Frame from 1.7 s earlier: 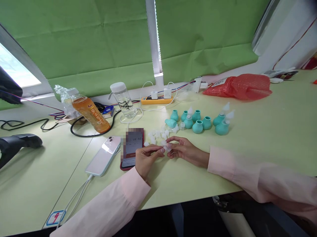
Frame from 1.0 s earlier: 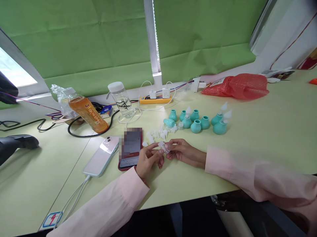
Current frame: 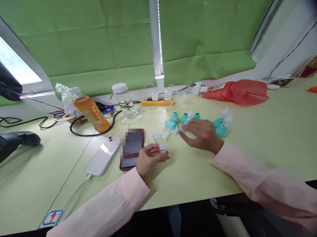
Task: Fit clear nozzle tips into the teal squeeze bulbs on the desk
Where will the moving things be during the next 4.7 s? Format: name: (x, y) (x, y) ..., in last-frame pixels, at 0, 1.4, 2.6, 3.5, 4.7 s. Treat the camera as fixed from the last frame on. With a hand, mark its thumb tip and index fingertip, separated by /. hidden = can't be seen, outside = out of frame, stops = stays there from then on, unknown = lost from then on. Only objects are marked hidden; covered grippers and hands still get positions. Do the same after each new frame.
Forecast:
teal squeeze bulb: (171, 124) (171, 124) (168, 125) (168, 143) (171, 160)
clear nozzle base: (163, 148) (162, 150) (161, 151) (159, 149) (159, 159)
left hand: (168, 153)/(163, 149) (169, 155)/(164, 149) (166, 150)/(159, 140) (162, 147)/(165, 146) (156, 146)/(155, 158)
right hand: (179, 135)/(181, 131) (192, 132)/(189, 128) (171, 128)/(169, 125) (175, 148)/(167, 136) (168, 164)/(166, 157)

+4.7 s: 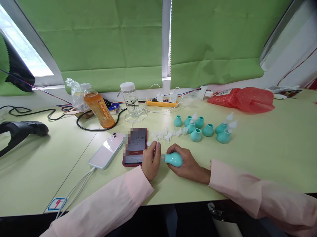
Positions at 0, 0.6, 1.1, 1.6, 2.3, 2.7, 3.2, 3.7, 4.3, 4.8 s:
teal squeeze bulb: (174, 159) (173, 160) (170, 156) (160, 164) (160, 159) (162, 162) (162, 159) (164, 119) stops
clear nozzle base: (162, 157) (164, 160) (158, 147) (160, 147) (166, 154) (167, 158) (167, 155) (164, 113) stops
translucent white nozzle tip: hidden hidden hidden hidden (172, 150) (172, 154) (172, 151) (165, 108) stops
left hand: (160, 145)/(158, 156) (167, 149)/(164, 159) (164, 146)/(163, 149) (164, 148)/(165, 144) (173, 156)/(171, 154) (173, 160)/(172, 159) (173, 158)/(173, 148) (168, 158)/(174, 151) (169, 162)/(176, 164) (171, 165)/(176, 166)
right hand: (171, 163)/(169, 157) (168, 173)/(168, 161) (171, 146)/(167, 139) (168, 139)/(169, 141) (176, 153)/(171, 146) (176, 160)/(173, 153) (177, 152)/(175, 148) (164, 107)/(165, 105) (174, 139)/(167, 140) (175, 140)/(170, 138)

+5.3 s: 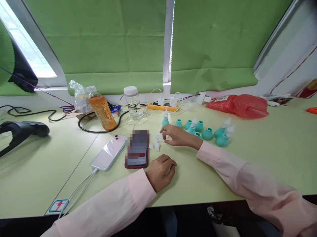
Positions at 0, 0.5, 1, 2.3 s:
left hand: (173, 167)/(178, 168) (171, 163)/(176, 165) (168, 150)/(166, 144) (172, 156)/(169, 150)
right hand: (166, 142)/(166, 142) (166, 140)/(166, 144) (173, 153)/(173, 152) (176, 154)/(172, 151)

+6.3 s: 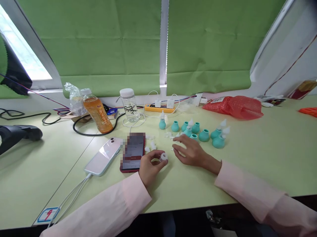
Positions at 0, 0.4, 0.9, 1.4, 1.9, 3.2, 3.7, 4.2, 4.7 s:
teal squeeze bulb: (194, 138) (193, 141) (183, 152) (179, 159) (179, 161) (161, 165) (162, 169) (168, 140) (168, 138)
clear nozzle base: (163, 157) (162, 154) (165, 156) (165, 160) (168, 163) (166, 160) (167, 164) (168, 133) (168, 132)
translucent white nozzle tip: (175, 149) (175, 149) (175, 149) (175, 149) (175, 149) (171, 156) (171, 159) (168, 129) (169, 128)
left hand: (168, 161)/(166, 155) (166, 158)/(164, 153) (167, 157)/(168, 147) (171, 161)/(169, 159) (175, 169)/(173, 162) (171, 163)/(174, 161) (170, 167)/(172, 157) (169, 168)/(175, 168) (172, 173)/(177, 174)
right hand: (175, 151)/(172, 147) (190, 138)/(196, 135) (184, 158)/(179, 150) (181, 160)/(175, 158) (177, 174)/(173, 168) (175, 157)/(179, 157) (174, 158)/(178, 162) (164, 128)/(168, 130) (160, 142)/(158, 142)

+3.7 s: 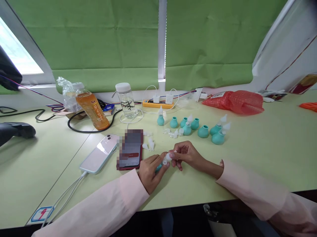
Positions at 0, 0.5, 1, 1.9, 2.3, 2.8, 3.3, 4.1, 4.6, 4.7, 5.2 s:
teal squeeze bulb: (158, 167) (165, 137) stops
clear nozzle base: (165, 161) (165, 129) stops
translucent white nozzle tip: (169, 157) (165, 125) stops
clear nozzle base: hidden hidden hidden hidden hidden (175, 136) (177, 141) (169, 151) (169, 152) (168, 153) (167, 155)
left hand: (167, 165)/(170, 154) (167, 166)/(172, 166) (169, 170)/(175, 171) (162, 161)/(166, 160) (161, 160)/(165, 156) (162, 157)/(166, 150) (158, 154)/(162, 154) (164, 154)/(164, 152) (164, 154)/(167, 151) (165, 157)/(168, 151) (167, 159)/(170, 154)
right hand: (171, 156)/(175, 159) (162, 124)/(166, 127) (157, 139)/(155, 139) (161, 154)/(157, 153) (169, 151)/(164, 150) (174, 139)/(173, 133) (175, 143)/(177, 140) (169, 153)/(167, 153) (169, 151)/(168, 156) (169, 151)/(169, 157) (169, 152)/(170, 160)

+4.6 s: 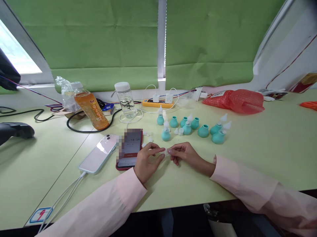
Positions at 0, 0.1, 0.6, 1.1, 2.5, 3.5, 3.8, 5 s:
teal squeeze bulb: (174, 122) (174, 122) (174, 122) (174, 122) (174, 122) (173, 121) (176, 111) (174, 156)
teal squeeze bulb with nozzle: (187, 130) (187, 130) (187, 130) (187, 130) (187, 130) (190, 131) (191, 132) (194, 130)
clear nozzle base: (169, 151) (168, 153) (167, 155) (166, 155) (156, 147) (160, 150) (157, 151) (161, 154)
left hand: (164, 154)/(167, 150) (165, 157)/(168, 151) (167, 159)/(170, 154) (168, 156)/(169, 152) (162, 149)/(160, 147) (165, 154)/(163, 148) (164, 151)/(161, 146) (165, 155)/(164, 152)
right hand: (169, 151)/(168, 156) (169, 151)/(169, 157) (169, 152)/(170, 160) (169, 158)/(164, 154) (171, 153)/(168, 149) (172, 122)/(174, 118) (176, 115)/(176, 111) (174, 155)/(170, 153)

